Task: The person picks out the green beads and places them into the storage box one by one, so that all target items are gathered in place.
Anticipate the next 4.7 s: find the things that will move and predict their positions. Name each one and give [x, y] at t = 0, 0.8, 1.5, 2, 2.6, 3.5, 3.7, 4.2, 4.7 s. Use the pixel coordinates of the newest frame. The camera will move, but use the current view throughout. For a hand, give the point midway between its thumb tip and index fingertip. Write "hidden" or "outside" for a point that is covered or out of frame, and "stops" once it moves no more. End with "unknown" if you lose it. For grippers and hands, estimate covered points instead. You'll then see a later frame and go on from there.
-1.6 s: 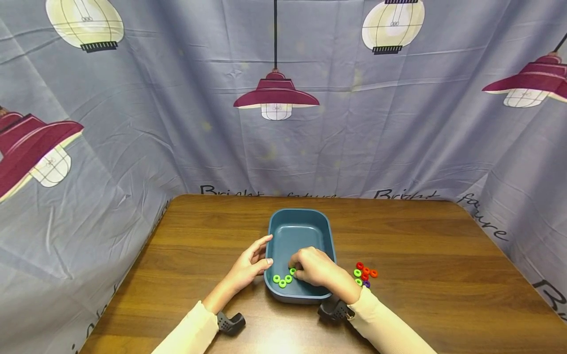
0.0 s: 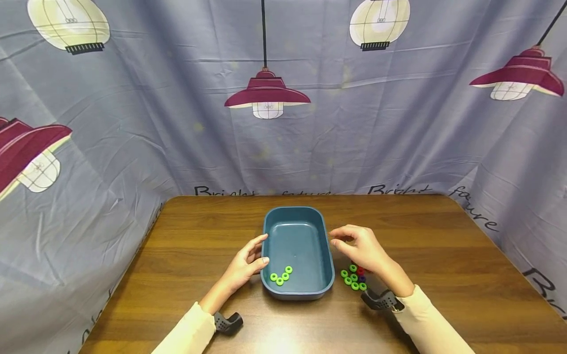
green ring bead: [353, 267] [353, 268] [353, 268] [356, 268] [354, 268] [349, 255] [341, 246] [311, 242] [289, 251]
right hand: [337, 241] [358, 268] [357, 269] [360, 269] [361, 270] [355, 256] [348, 248] [315, 244] [294, 254]

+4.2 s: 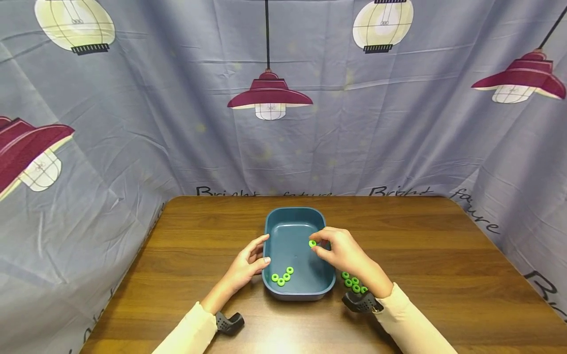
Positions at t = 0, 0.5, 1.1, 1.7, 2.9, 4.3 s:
green ring bead: [313, 243] [291, 252] [292, 261] [292, 267] [288, 272] [288, 272]
right hand: [316, 245] [296, 255] [298, 264] [300, 272] [296, 276] [344, 250]

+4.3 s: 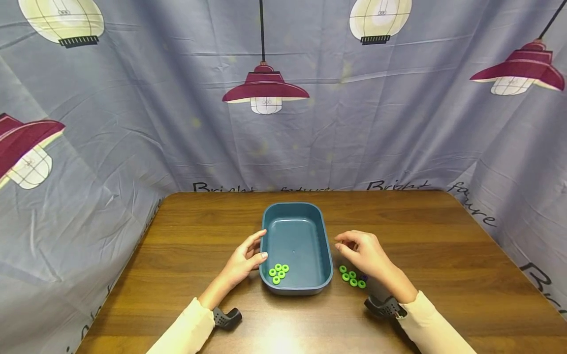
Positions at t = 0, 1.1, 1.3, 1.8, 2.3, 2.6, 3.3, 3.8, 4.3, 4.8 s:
green ring bead: [343, 268] [342, 267] [342, 268] [343, 268] [341, 259] [339, 247] [303, 237] [288, 249] [285, 257] [288, 260]
right hand: [342, 245] [347, 271] [347, 271] [347, 271] [347, 263] [343, 250] [307, 240] [291, 253] [290, 261] [293, 265]

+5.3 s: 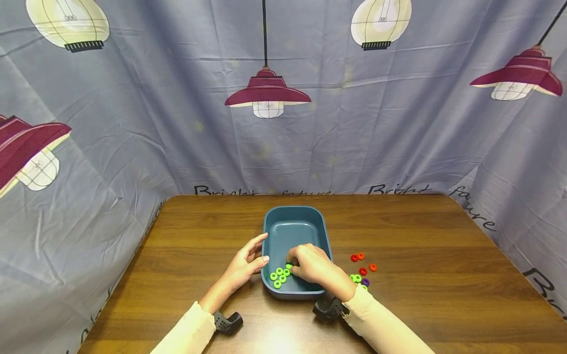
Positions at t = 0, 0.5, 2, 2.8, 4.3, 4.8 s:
right hand: [297, 270] [297, 271] [292, 260] [336, 254] [353, 281] [352, 280]

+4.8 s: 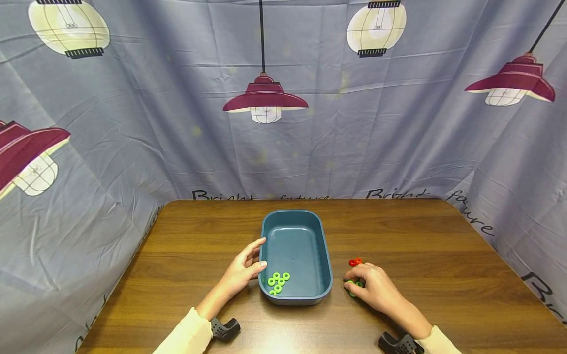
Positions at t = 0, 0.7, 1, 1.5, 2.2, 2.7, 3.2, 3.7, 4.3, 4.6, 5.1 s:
green ring bead: [351, 282] [350, 284] [349, 285] [348, 283] [347, 281] [347, 278] [347, 276] [344, 263] [306, 256] [288, 258] [277, 264]
right hand: [350, 284] [352, 286] [352, 286] [352, 286] [352, 284] [352, 282] [352, 279] [349, 265] [309, 259] [290, 261] [280, 267]

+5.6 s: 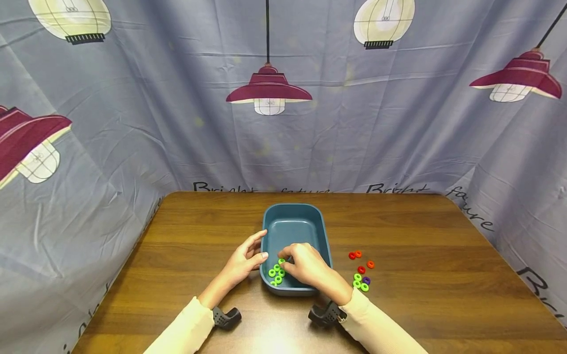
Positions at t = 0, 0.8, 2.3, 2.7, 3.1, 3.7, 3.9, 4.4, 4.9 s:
green ring bead: [282, 262] [287, 263] [291, 266] stops
right hand: [285, 263] [293, 267] [299, 270] [294, 256] [314, 248] [348, 259] [356, 264] [359, 271] [358, 271]

